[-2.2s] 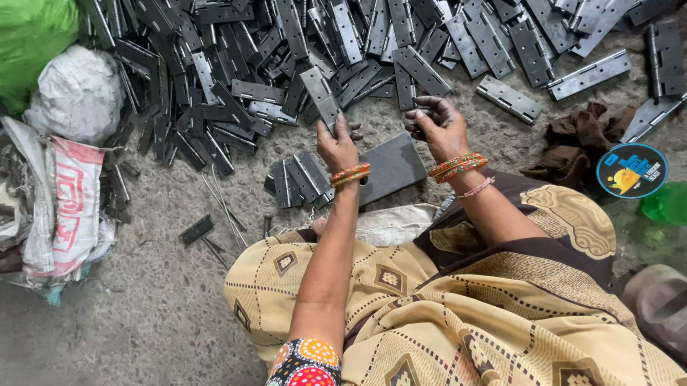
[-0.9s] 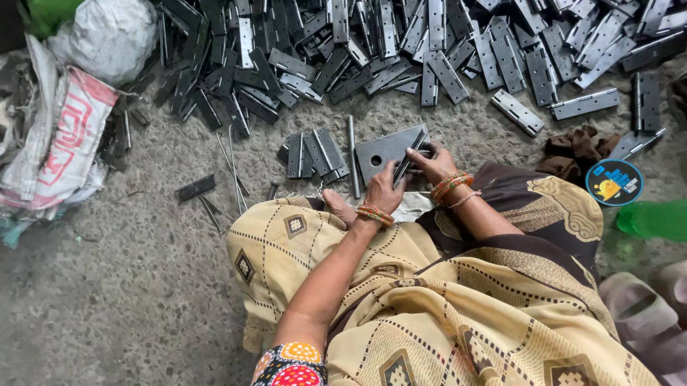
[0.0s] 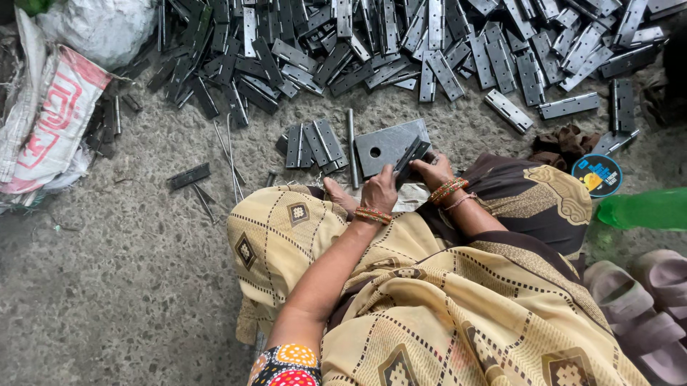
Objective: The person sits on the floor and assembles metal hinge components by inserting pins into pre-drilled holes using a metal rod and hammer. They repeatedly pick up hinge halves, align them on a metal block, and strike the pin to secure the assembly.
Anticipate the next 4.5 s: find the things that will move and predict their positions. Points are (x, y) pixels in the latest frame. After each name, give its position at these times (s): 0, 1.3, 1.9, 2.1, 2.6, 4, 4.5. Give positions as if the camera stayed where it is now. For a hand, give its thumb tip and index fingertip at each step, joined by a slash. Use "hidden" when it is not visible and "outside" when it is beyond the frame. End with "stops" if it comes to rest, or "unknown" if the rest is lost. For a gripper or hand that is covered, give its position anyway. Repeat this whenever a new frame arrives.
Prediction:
dark metal hinge: (411, 160) (440, 139) (418, 131) (404, 147) (416, 129) (414, 144) (421, 142)
thick steel rod: (352, 148) (352, 148) (354, 141) (355, 140) (357, 137) (397, 143) (398, 156)
left hand: (395, 173)/(390, 173) (355, 167)/(346, 158) (356, 166)/(343, 155) (360, 156)/(350, 161) (362, 157)/(350, 160) (393, 162)/(382, 171) (388, 175)/(377, 180)
right hand: (412, 162)/(410, 158) (442, 134)/(451, 126) (413, 148)/(422, 122) (412, 154)/(425, 130) (430, 133)/(433, 128) (422, 151)/(439, 139) (432, 149)/(444, 155)

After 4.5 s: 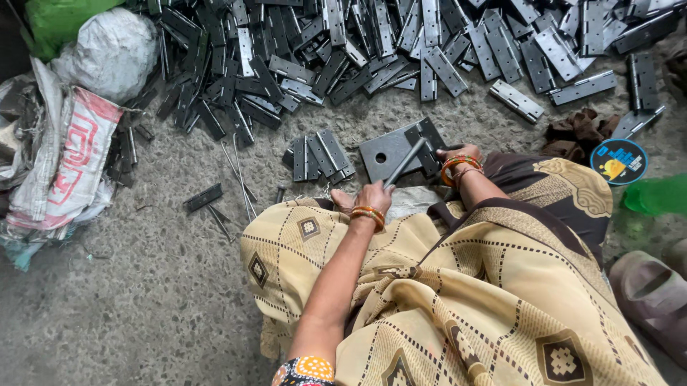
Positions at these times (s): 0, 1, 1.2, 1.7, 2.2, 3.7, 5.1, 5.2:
dark metal hinge: (427, 147) (430, 135) (424, 137) (418, 142) (420, 144) (419, 147) (396, 163) (375, 164)
thick steel rod: (403, 164) (390, 160) (390, 158) (389, 116) (410, 130) (409, 140) (362, 145) (362, 145)
left hand: (394, 184)/(383, 190) (383, 180)/(373, 185) (383, 178)/(373, 185) (385, 155)/(378, 143) (399, 155)/(390, 149) (399, 163)/(392, 153) (383, 167)/(379, 165) (361, 163)/(357, 160)
right hand: (438, 153)/(452, 157) (425, 139)/(429, 137) (418, 143)/(426, 130) (416, 146)/(420, 132) (415, 148)/(415, 135) (414, 151)/(417, 139) (404, 158)/(403, 153) (410, 150)/(408, 141)

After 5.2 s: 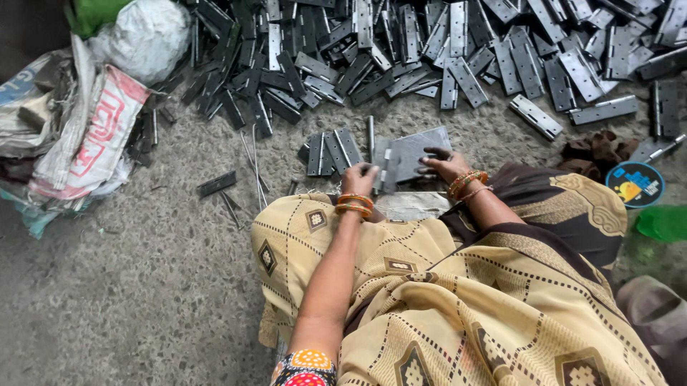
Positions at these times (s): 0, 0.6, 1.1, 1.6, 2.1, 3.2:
dark metal hinge: (388, 170) (317, 160) stops
dark metal hinge: (371, 88) (371, 88) (371, 88) (371, 88) (386, 92) (383, 143)
left hand: (376, 168)/(372, 166) (377, 170)/(373, 165) (390, 122)/(383, 113) (398, 90)/(383, 69) (398, 102)/(400, 92) (387, 140)/(383, 141)
right hand: (426, 159)/(424, 150) (499, 107)/(497, 98) (468, 104)/(465, 95) (460, 102)/(458, 96) (460, 104)/(458, 98) (457, 113)/(457, 106)

